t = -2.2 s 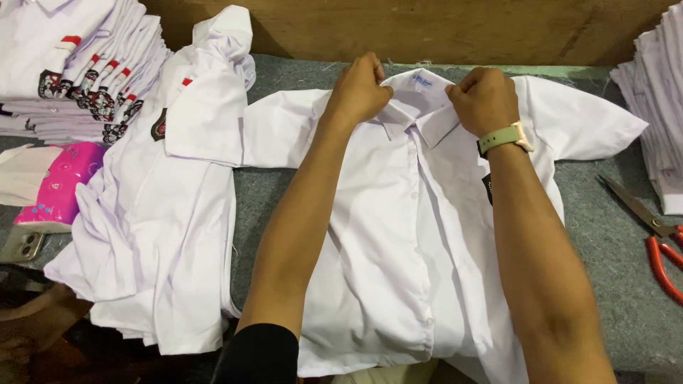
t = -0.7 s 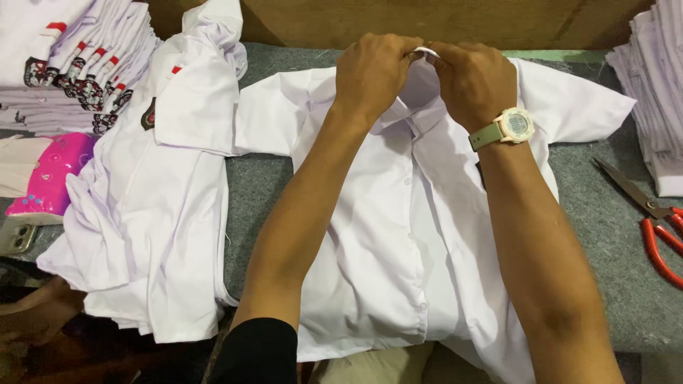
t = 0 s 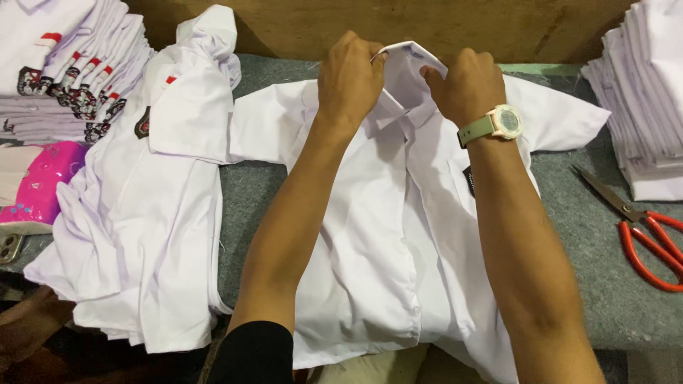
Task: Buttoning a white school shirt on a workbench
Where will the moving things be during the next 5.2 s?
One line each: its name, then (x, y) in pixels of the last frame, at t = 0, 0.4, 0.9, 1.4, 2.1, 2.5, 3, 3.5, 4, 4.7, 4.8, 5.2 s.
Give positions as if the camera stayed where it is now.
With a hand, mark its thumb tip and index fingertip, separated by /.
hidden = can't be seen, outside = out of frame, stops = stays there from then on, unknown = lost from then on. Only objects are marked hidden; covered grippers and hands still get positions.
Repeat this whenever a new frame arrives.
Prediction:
left hand: (382, 54)/(380, 71) (379, 47)/(381, 56) (379, 66)/(380, 56) (367, 60)/(380, 50) (381, 85)/(369, 64) (391, 80)/(365, 50) (382, 96)/(392, 94) (382, 99)/(393, 103) (380, 93)/(379, 67) (385, 96)/(367, 71) (384, 96)/(362, 64) (377, 88)/(358, 62)
right hand: (426, 70)/(447, 83) (408, 51)/(433, 71) (412, 45)/(433, 67) (421, 53)/(435, 63) (420, 67)/(447, 79) (421, 63)/(440, 74) (411, 97)/(392, 90) (410, 97)/(401, 101) (397, 104)/(399, 100) (403, 90)/(404, 95) (402, 89)/(403, 96) (398, 87)/(400, 93)

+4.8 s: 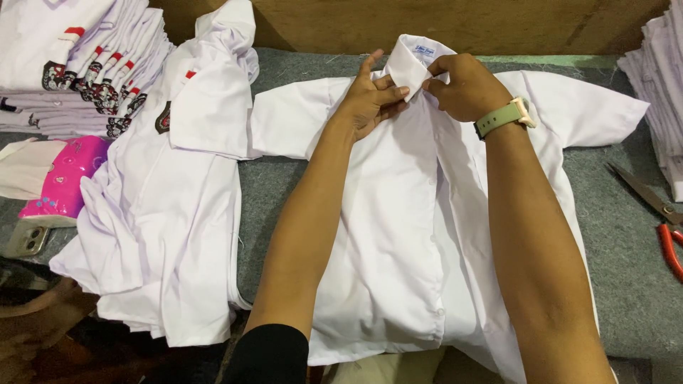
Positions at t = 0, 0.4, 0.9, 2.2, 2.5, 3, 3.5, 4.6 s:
left hand: (406, 89)/(383, 56) (399, 81)/(379, 54) (389, 67)/(369, 52) (408, 101)/(388, 41) (413, 75)/(392, 40) (424, 89)/(421, 93) (427, 88)/(419, 94) (335, 79)/(341, 80)
right hand: (426, 82)/(427, 89) (421, 79)/(424, 86) (421, 81)/(426, 91) (434, 47)/(431, 67) (460, 62)/(463, 86) (449, 68)/(464, 83) (448, 76)/(443, 82) (472, 78)/(476, 74)

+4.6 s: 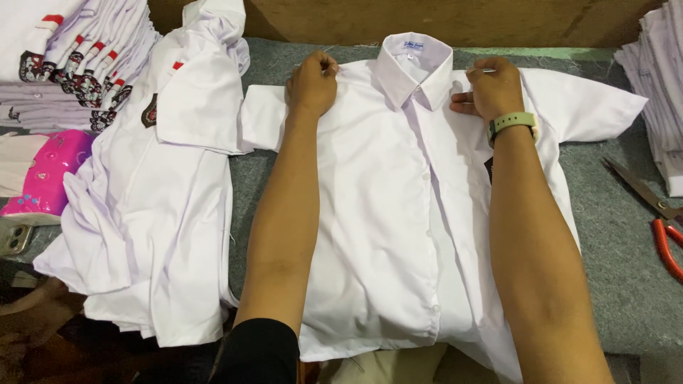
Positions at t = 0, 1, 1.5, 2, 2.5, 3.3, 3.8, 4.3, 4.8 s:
left hand: (329, 69)/(336, 70) (416, 99)/(412, 80) (413, 100)/(411, 80) (417, 113)/(411, 76) (421, 112)/(417, 76) (419, 142)/(422, 127) (421, 138)/(420, 132) (421, 129)/(417, 122) (424, 135)/(422, 126)
right hand: (470, 69)/(474, 64) (474, 71)/(476, 64) (445, 75)/(452, 94) (453, 111)/(436, 105) (470, 81)/(465, 84) (431, 137)/(435, 138) (434, 136)/(436, 134) stops

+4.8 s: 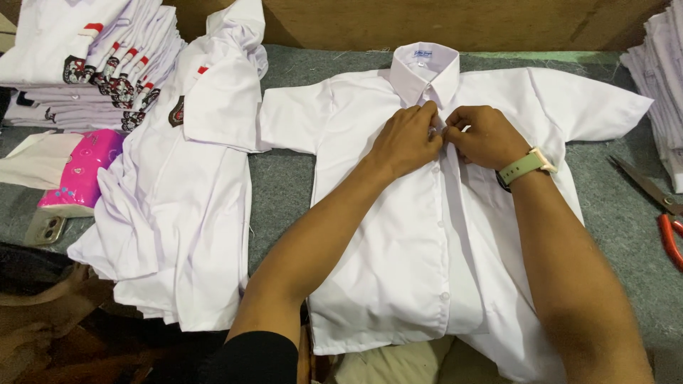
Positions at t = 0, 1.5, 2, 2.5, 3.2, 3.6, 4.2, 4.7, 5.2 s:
left hand: (435, 134)/(433, 125) (433, 137)/(435, 128) (431, 134)/(436, 125) (428, 129)/(432, 124) (432, 130)/(432, 123) (430, 133)/(433, 126) (426, 124)/(427, 126) stops
right hand: (448, 134)/(447, 136) (451, 134)/(447, 133) (446, 126)/(445, 128) (446, 122)/(443, 120) (447, 132)/(438, 125) stops

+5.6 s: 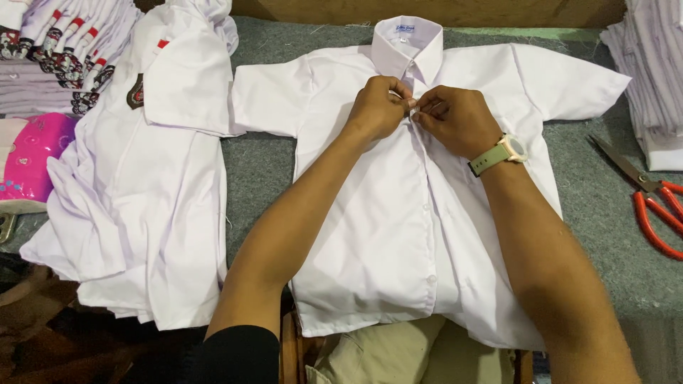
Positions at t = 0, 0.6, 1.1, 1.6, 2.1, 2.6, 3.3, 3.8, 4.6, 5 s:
white short-sleeved school shirt: (425, 186) (426, 184) (425, 184) (425, 180) (424, 176) (424, 171) (422, 178) (418, 181) (413, 179) (412, 176)
left hand: (411, 105)/(413, 100) (412, 108)/(407, 90) (416, 121)/(409, 89) (437, 192)/(444, 185) (435, 200)/(452, 196) (451, 231)/(441, 246) (439, 330)/(437, 337) (426, 348)/(434, 345) (311, 56)/(293, 59) (283, 41)/(277, 48)
right hand: (420, 119)/(420, 109) (424, 107)/(424, 109) (425, 102)/(425, 103) (386, 52)/(415, 64) (382, 51)/(408, 52) (380, 54)/(405, 55) (381, 50)/(405, 49) (380, 47)/(406, 48) (514, 50)/(528, 66) (532, 24)/(553, 58)

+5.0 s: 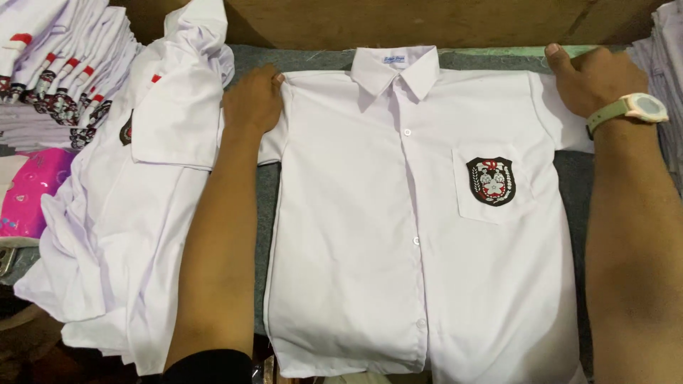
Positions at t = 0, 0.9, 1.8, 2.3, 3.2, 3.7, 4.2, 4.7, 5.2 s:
left hand: (277, 76)/(272, 83) (431, 28)/(409, 43) (422, 37)/(418, 38) (432, 43)/(424, 48) (439, 57)/(422, 65) (376, 42)/(357, 42) (361, 55)/(372, 42) (351, 69)/(380, 70) (367, 63)/(364, 59)
right hand: (549, 49)/(574, 83) (637, 64)/(644, 71) (682, 73)/outside (648, 90)/(666, 71) (585, 89)/(601, 71) (476, 43)/(493, 50) (428, 63)/(421, 63) (386, 89)/(388, 85) (382, 102)/(383, 84)

